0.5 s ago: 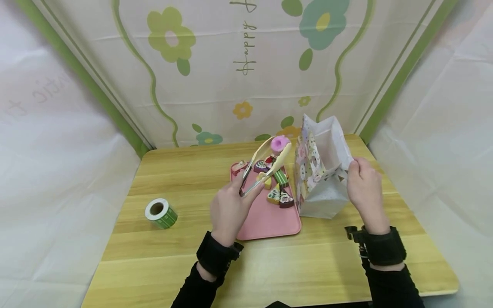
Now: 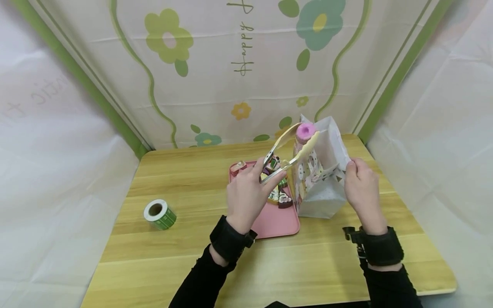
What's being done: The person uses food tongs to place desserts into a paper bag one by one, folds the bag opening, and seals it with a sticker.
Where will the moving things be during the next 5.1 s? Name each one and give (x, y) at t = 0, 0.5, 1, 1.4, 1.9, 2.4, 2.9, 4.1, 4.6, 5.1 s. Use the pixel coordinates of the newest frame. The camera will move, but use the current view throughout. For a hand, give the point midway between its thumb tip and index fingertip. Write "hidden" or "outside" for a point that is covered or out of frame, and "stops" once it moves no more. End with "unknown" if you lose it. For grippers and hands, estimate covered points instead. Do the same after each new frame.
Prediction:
cream-tipped food tongs: (285, 157) (305, 154) (306, 155) (294, 152) (250, 179) (244, 192) (248, 189) (250, 191) stops
pink toy donut: (306, 133) (325, 134) (324, 140) hidden hidden hidden hidden hidden hidden hidden
left hand: (275, 170) (294, 164) (295, 164) (285, 166) (244, 190) (239, 203) (244, 197) (244, 202) stops

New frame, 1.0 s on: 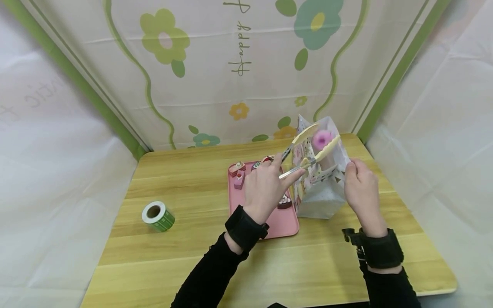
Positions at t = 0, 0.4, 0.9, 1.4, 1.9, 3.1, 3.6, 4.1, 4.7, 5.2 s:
cream-tipped food tongs: (304, 156) (292, 153) (248, 180) (242, 193) (246, 189) stops
left hand: (293, 164) (283, 167) (242, 191) (238, 204) (242, 197) (243, 203) (242, 204) (243, 205) (242, 204) (241, 201)

